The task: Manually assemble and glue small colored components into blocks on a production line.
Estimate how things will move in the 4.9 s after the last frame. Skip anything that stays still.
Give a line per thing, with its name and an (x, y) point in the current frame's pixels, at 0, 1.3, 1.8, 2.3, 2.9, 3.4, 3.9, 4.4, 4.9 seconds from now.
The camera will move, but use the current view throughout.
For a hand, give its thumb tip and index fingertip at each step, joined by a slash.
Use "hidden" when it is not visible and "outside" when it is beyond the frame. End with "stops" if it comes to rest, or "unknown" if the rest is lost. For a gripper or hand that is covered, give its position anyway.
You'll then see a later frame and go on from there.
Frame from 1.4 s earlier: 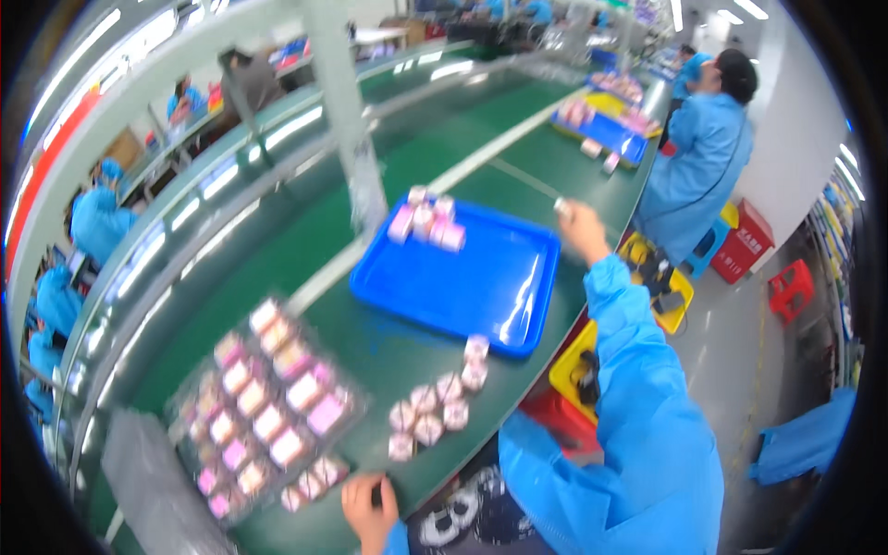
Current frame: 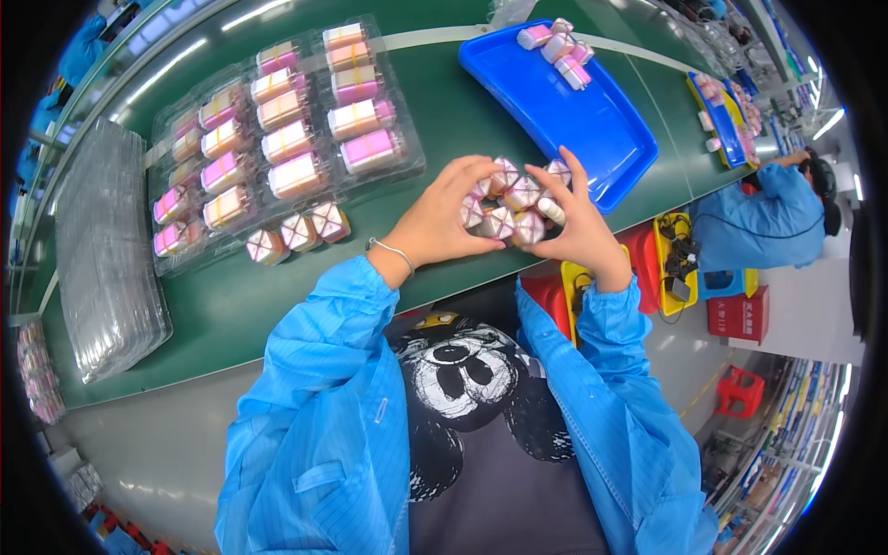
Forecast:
banded pink and white block: hidden (473, 176) (473, 176) (473, 176) (473, 176) (473, 176) (496, 182) (514, 188) (183, 63)
banded pink and white block: (470, 212) (163, 141) (154, 127) (154, 127) (168, 119) stops
bunch of pink and white blocks: (520, 197) (526, 189) (531, 189) (531, 192) (522, 190) (523, 197) (539, 198) stops
left hand: (497, 242)/(499, 171) (173, 159)/(184, 125) (169, 101)/(155, 82) (179, 93)/(178, 69) (200, 124)/(187, 104) (427, 215)/(418, 148) (507, 213)/(520, 168) (506, 214)/(518, 177) (182, 83)/(178, 47)
right hand: (532, 245)/(532, 170) (509, 224)/(529, 165) (514, 223)/(534, 167) (518, 224)/(539, 168) (503, 214)/(533, 160) (518, 220)/(533, 174) (525, 218)/(536, 173) stops

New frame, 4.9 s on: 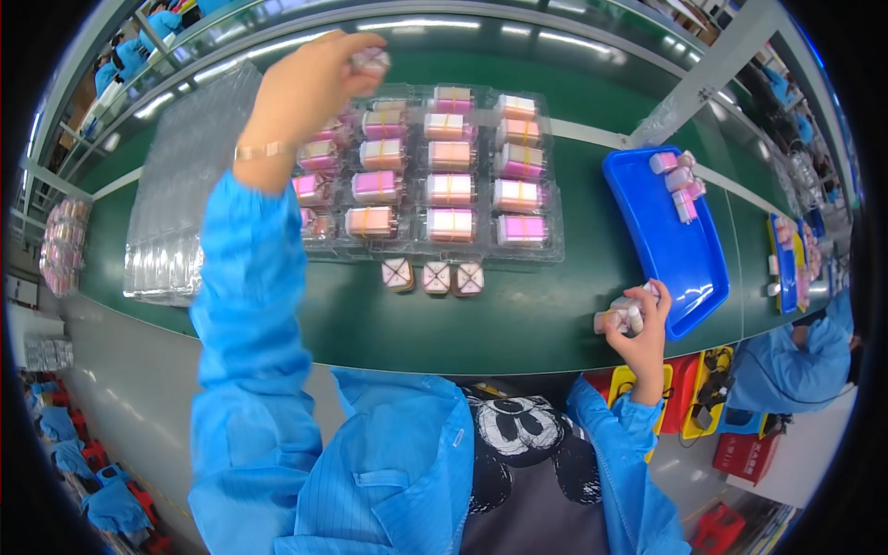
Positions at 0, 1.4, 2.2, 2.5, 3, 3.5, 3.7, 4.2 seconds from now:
white-handled pressing tool: (634, 318) (630, 323) (626, 325) (639, 333) (642, 351) (617, 361) (597, 361) (563, 357)
banded pink and white block: (452, 100) (452, 100) (442, 99) (442, 87) (500, 355) (489, 330) (493, 331) (491, 338)
banded pink and white block: (368, 61) (381, 100) stops
left hand: (368, 83)/(374, 44) (599, 311)/(614, 274) (437, 100)/(434, 80) (442, 91)/(435, 64) (488, 353)/(503, 331) (487, 348)/(484, 318) (493, 351)/(488, 298) (503, 353)/(500, 326)
right hand: (612, 325)/(630, 295) (597, 329)/(641, 277) (599, 330)/(643, 284) (604, 334)/(655, 285) (604, 337)/(651, 282) (577, 350)/(608, 293) (619, 338)/(595, 314) (577, 330)/(552, 328)

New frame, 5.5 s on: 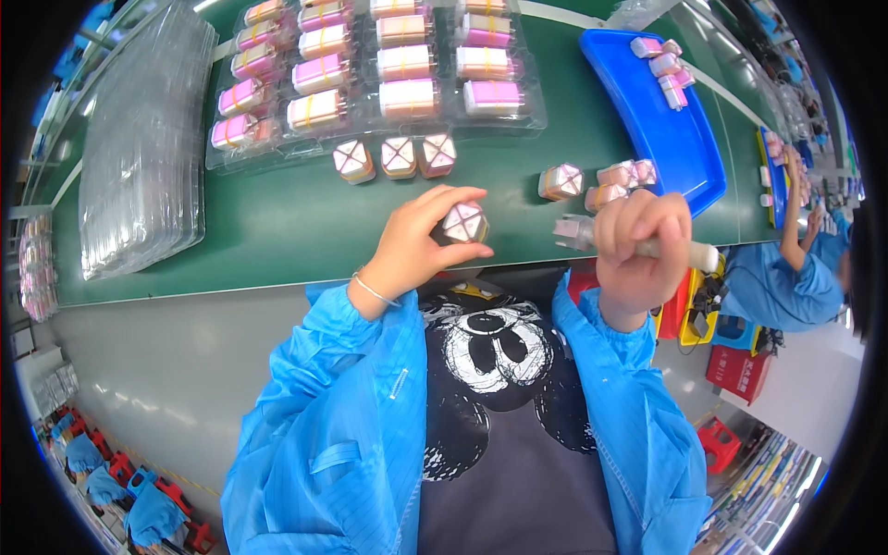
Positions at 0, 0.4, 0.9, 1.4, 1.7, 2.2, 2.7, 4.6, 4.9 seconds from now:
white-handled pressing tool: (638, 244) (545, 234) (553, 221) (556, 222) (559, 226) (573, 234) stops
clear plastic tray: (144, 142) (144, 142) (144, 142) (144, 142) (144, 142) (140, 140) (143, 134) (374, 60) (371, 44)
banded pink and white block: (463, 223) (409, 211) (363, 16) (336, 15) (322, 15) stops
left hand: (483, 250)/(478, 200) (354, 171)/(421, 147) (389, 7)/(372, 2) outside (108, 148)/(93, 135) (126, 214)/(119, 209) (87, 215)/(85, 209) (229, 109)/(234, 101) (237, 110)/(232, 106)
right hand: (666, 219)/(632, 233) (526, 236)/(531, 218) (529, 224)/(530, 216) (534, 223)/(533, 217) (535, 225)/(533, 219) (553, 217)/(545, 212) (558, 212)/(550, 211) (565, 213)/(555, 209) (565, 210)/(557, 208)

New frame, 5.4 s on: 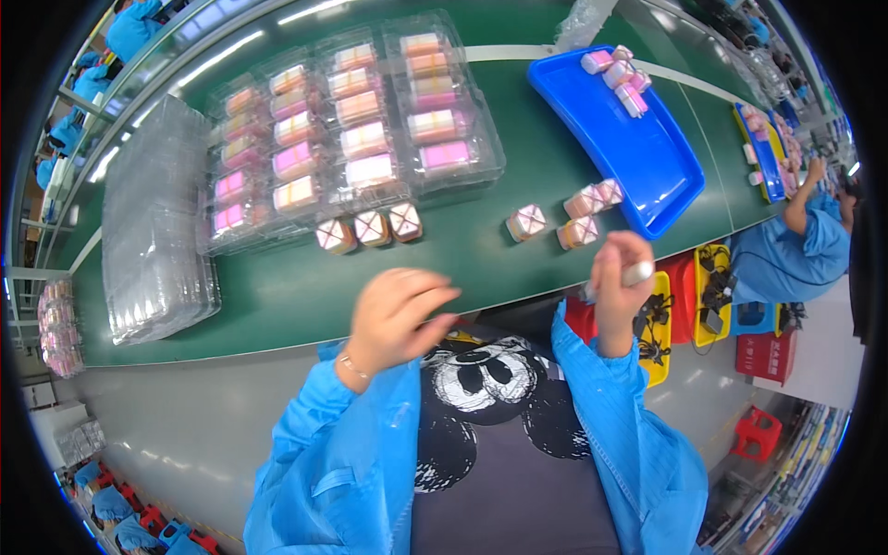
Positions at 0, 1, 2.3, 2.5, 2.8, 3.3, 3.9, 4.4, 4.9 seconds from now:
white-handled pressing tool: (620, 279) (589, 249) (519, 130) (516, 129) (515, 130) (516, 129) (518, 131) (519, 133) (535, 127)
bunch of pink and white blocks: (580, 212) (571, 203) (429, 116) (436, 112) (432, 120) (420, 115) (423, 101) stops
left hand: (446, 315)/(446, 287) (567, 255)/(577, 186) (407, 95)/(398, 51) (416, 64)/(414, 27) (435, 93)/(440, 68) (434, 39)/(434, 25) (457, 153)/(471, 111) (445, 215)/(461, 145) (405, 257)/(383, 225)
right hand: (600, 249)/(610, 234) (557, 252)/(588, 152) (496, 79)/(480, 85) (493, 85)/(478, 87) (502, 80)/(486, 89) (511, 82)/(494, 88) (510, 85)/(496, 90) (511, 84)/(498, 89) (542, 68)/(529, 67)

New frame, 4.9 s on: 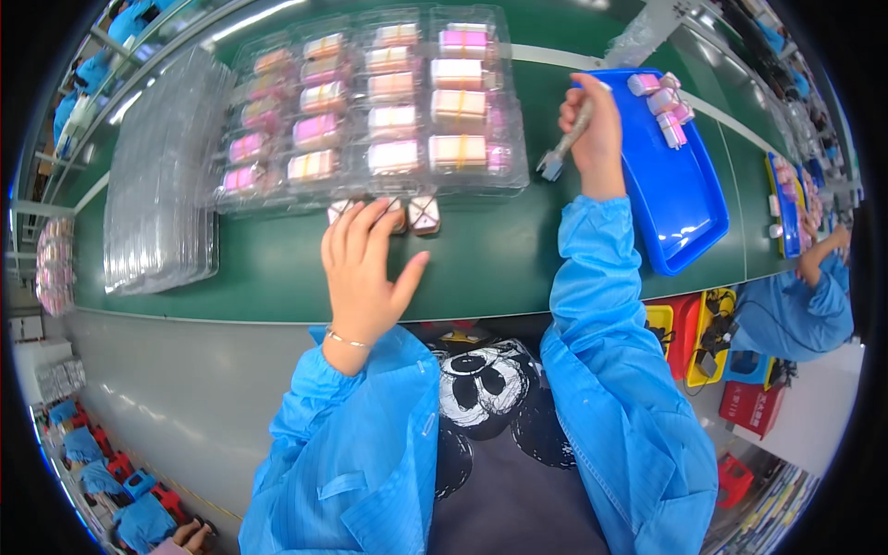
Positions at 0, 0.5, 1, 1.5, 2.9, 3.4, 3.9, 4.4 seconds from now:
white-handled pressing tool: (569, 139) (594, 273) (600, 256) (595, 254) (541, 262) (542, 261) (539, 260) (618, 238)
banded pink and white block: (423, 214) (423, 229) (499, 260) (497, 263) (490, 269) (487, 271) (487, 269) (496, 254)
left hand: (415, 253)/(397, 216) (438, 231)/(424, 212) (504, 279)/(514, 246) (498, 280)/(496, 244) (507, 282)/(506, 244) (506, 284)/(504, 244) (510, 285)/(507, 241) (506, 278)/(505, 232)
right hand: (586, 80)/(572, 75) (586, 253)/(588, 272) (615, 225)/(608, 250) (577, 227)/(577, 257) (496, 231)/(517, 267) (496, 227)/(519, 264) (498, 227)/(519, 266) (646, 188)/(622, 235)

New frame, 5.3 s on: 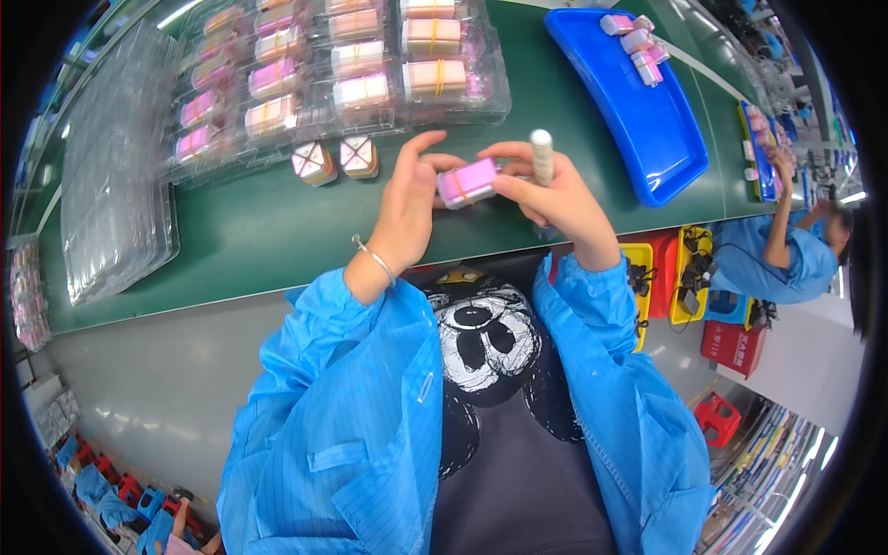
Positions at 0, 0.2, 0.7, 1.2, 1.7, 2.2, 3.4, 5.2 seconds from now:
white-handled pressing tool: (542, 173) (595, 185) (593, 182) (642, 165) (544, 151) (534, 159) (581, 152) (574, 158)
banded pink and white block: (466, 183) (522, 169) (567, 163) (570, 155) hidden hidden hidden hidden
banded pink and white block: (358, 155) (358, 155) (363, 158) (477, 182) (479, 184) (476, 191) (472, 185) hidden
banded pink and white block: (314, 162) (314, 162) (314, 162) (314, 162) (314, 162) (314, 162) (314, 162) (487, 194)
left hand: (426, 165)/(440, 134) (429, 214)/(420, 189) (369, 175)/(364, 146) (478, 204)/(483, 169) (487, 204)/(489, 158) (495, 206)/(492, 165) (456, 173)/(481, 138) (488, 222)/(485, 174)
right hand: (494, 183)/(484, 159) (550, 200)/(542, 165) (593, 191)/(568, 166) (658, 122)/(631, 97) (523, 116)/(494, 111) (501, 132)/(483, 144) (547, 130)/(535, 135) (563, 120)/(532, 95)

